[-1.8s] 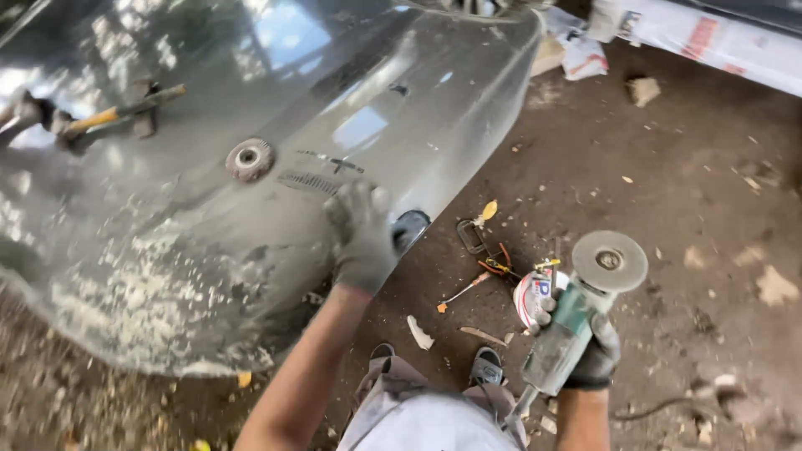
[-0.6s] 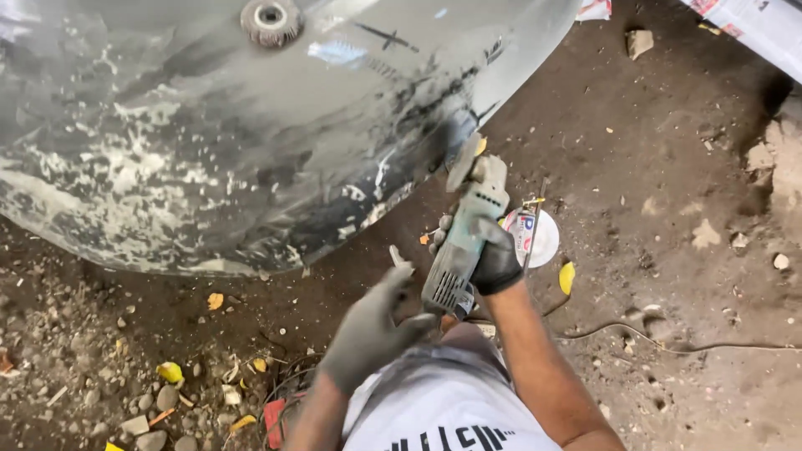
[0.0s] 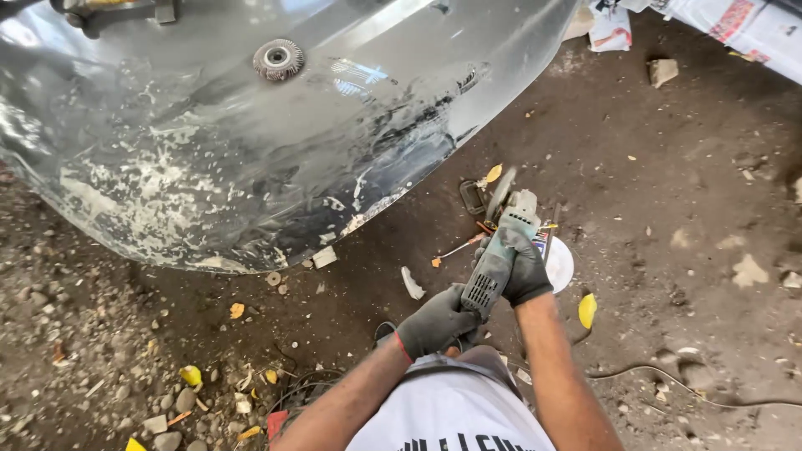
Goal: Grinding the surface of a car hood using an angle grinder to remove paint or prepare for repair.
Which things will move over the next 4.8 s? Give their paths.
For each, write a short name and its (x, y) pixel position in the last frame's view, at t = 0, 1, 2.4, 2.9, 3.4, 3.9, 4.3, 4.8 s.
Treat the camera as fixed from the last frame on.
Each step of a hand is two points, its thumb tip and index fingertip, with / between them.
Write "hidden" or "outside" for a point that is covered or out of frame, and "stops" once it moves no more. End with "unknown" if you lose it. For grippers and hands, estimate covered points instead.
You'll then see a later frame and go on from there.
teal and gray angle grinder: (501, 251) (424, 237) (442, 210) (480, 181) (457, 203) (410, 241) (426, 233) (389, 248)
left hand: (477, 322)/(483, 316) (455, 288)/(455, 265) (466, 267)/(467, 252) (501, 234)/(498, 218) (482, 252)/(483, 238) (444, 278)/(440, 258) (454, 288)/(455, 272) (427, 298)/(424, 275)
right hand: (508, 235)/(495, 229) (409, 253)/(425, 219) (427, 226)/(436, 199) (467, 195)/(467, 180) (444, 220)/(449, 193) (403, 254)/(412, 223) (405, 245)/(420, 218) (377, 264)/(391, 231)

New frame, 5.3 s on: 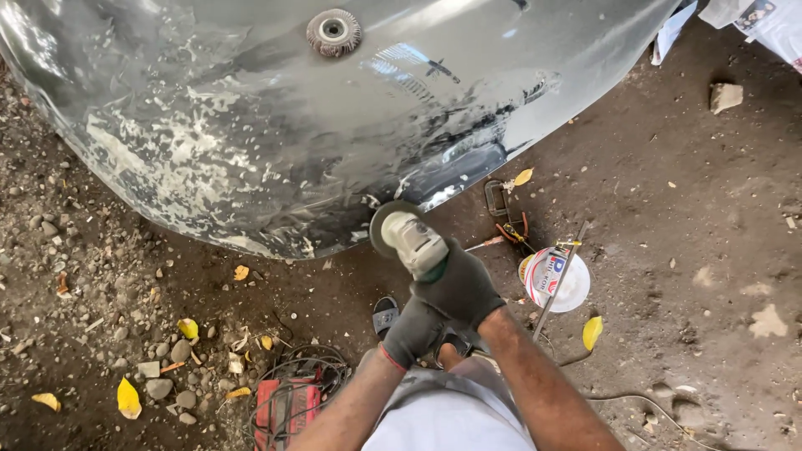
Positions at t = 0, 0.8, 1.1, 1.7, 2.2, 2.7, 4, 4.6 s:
teal and gray angle grinder: (427, 261) (408, 246) (380, 259) (394, 242) (399, 258) (437, 235) (418, 252) (433, 233)
left hand: (458, 315)/(461, 291) (434, 302)/(436, 275) (420, 305)/(421, 275) (418, 313)/(433, 288) (432, 318)/(438, 288) (449, 292)/(463, 279) (444, 318)/(461, 309) (441, 308)/(457, 303)
right hand: (413, 285)/(432, 246) (389, 267)/(413, 232) (367, 277)/(380, 234) (370, 268)/(386, 226) (393, 281)/(411, 250) (424, 256)/(439, 216) (411, 275)/(423, 240) (414, 255)/(436, 223)

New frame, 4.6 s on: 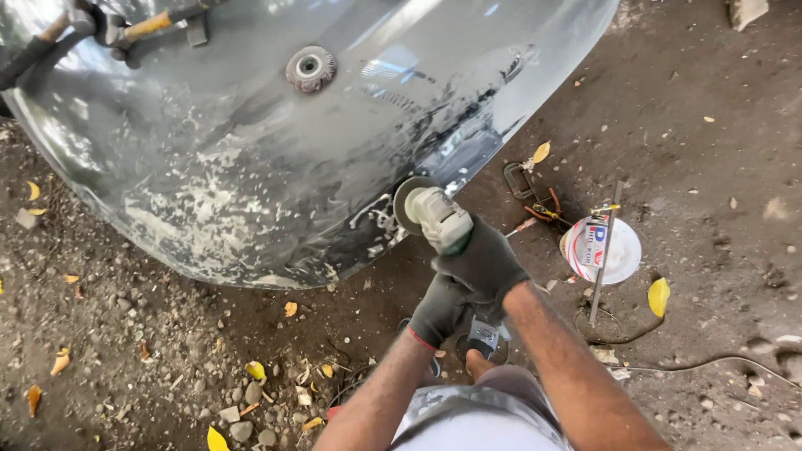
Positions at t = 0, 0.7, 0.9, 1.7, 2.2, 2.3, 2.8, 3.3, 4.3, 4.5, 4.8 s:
teal and gray angle grinder: (451, 236) (442, 268) (411, 287) (389, 277) (384, 288) (364, 306) (334, 309) (359, 343) (392, 332) (407, 316) (336, 337)
left hand: (478, 307)/(492, 299) (472, 323)/(481, 310) (456, 335)/(460, 308) (434, 332)/(442, 313) (419, 356)/(428, 338) (398, 371)/(410, 348) (371, 377)/(384, 362) (401, 390)/(413, 367) (418, 391)/(426, 361) (427, 385)/(435, 352) (404, 382)/(411, 357)
right hand: (435, 261)/(450, 226) (423, 296)/(437, 259) (398, 310)/(411, 273) (368, 304)/(386, 263) (352, 317)/(368, 276) (339, 332)/(350, 295) (305, 334)/(328, 299) (332, 362)/(355, 325) (366, 359)/(388, 322) (374, 340)/(401, 307) (313, 350)/(337, 326)

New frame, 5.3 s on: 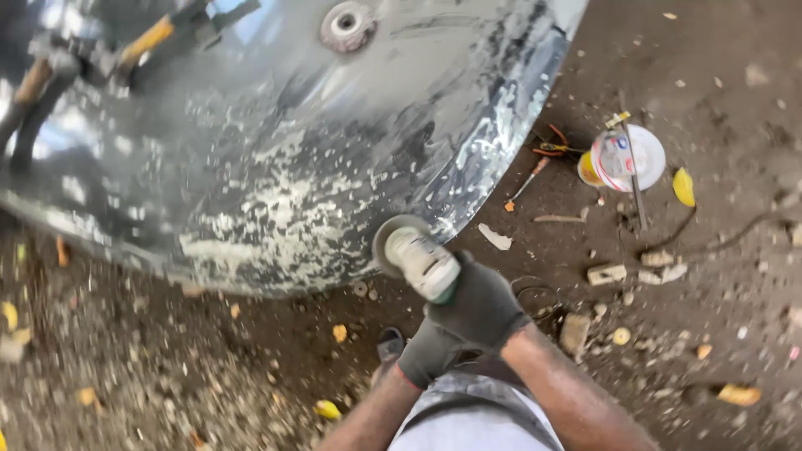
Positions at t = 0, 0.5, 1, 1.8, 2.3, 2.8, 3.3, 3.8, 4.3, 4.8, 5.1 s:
teal and gray angle grinder: (437, 282) (409, 300) (436, 300) (479, 307) (463, 287) (450, 273) (387, 317) (412, 311) (446, 242) (432, 226) (413, 242)
left hand: (480, 345)/(485, 315) (426, 366)/(439, 334) (448, 371)/(460, 350) (479, 378)/(497, 365) (464, 358)/(480, 356) (474, 347)/(485, 312) (423, 378)/(427, 334) (438, 379)/(445, 339) (481, 316)/(502, 310) (494, 307)/(508, 284) (471, 324)/(487, 313)
right hand: (431, 303)/(442, 266) (382, 324)/(409, 291) (411, 325)/(430, 288) (459, 326)/(483, 304) (443, 309)/(475, 286) (428, 293)/(463, 253) (367, 338)/(387, 305) (386, 337)/(411, 303) (412, 272)/(443, 237) (403, 250)/(426, 226) (381, 272)/(409, 241)

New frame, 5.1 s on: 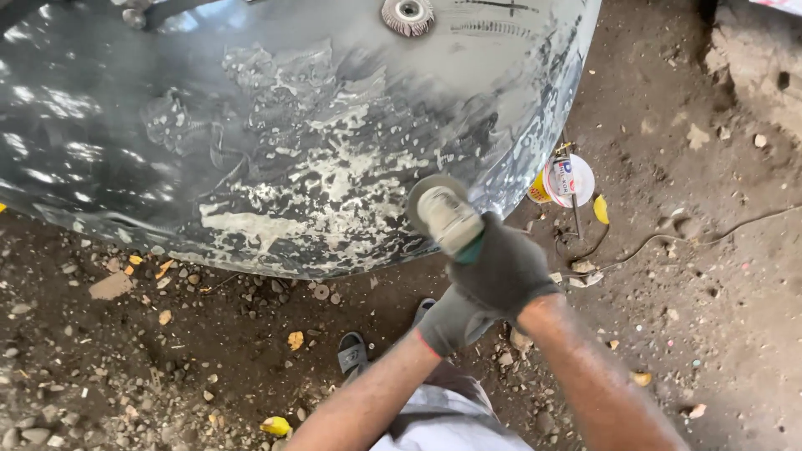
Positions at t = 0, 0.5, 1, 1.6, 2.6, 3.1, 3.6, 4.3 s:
teal and gray angle grinder: (461, 237) (434, 274) (421, 275) (399, 280) (475, 213) (446, 238) (440, 258) (438, 247)
left hand: (503, 315)/(521, 301) (458, 359)/(457, 322) (448, 353)/(444, 329) (427, 358)/(420, 333) (513, 283)/(505, 263) (490, 314)/(488, 297) (480, 327)/(478, 307) (498, 307)/(479, 282)
right hand: (455, 258)/(477, 230) (408, 291)/(441, 264) (402, 309)/(417, 272) (381, 316)/(396, 279) (466, 243)/(467, 215) (468, 261)/(457, 221) (464, 274)/(452, 231) (450, 273)/(445, 235)

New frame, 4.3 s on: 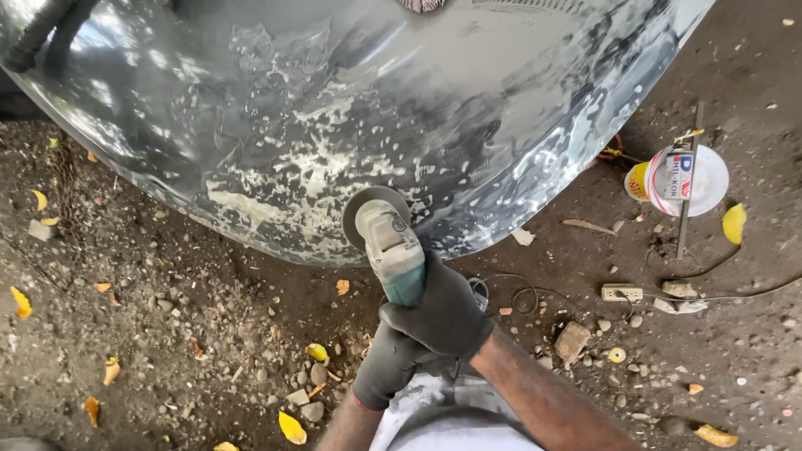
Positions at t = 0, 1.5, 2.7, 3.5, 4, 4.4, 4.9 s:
teal and gray angle grinder: (400, 269) (408, 212) (316, 154) (375, 144) (377, 168) (382, 181) (396, 213)
left hand: (449, 351)/(443, 315) (447, 299)/(446, 276) (305, 264)/(322, 254) (361, 247)/(374, 233) (347, 280)/(352, 266) (344, 278)/(357, 268) (354, 317)/(381, 301)
right hand: (389, 308)/(408, 259) (388, 256)/(395, 214) (276, 186)/(315, 166) (323, 156)/(348, 151) (329, 183)/(355, 180) (345, 197)/(373, 189) (345, 224)/(370, 220)

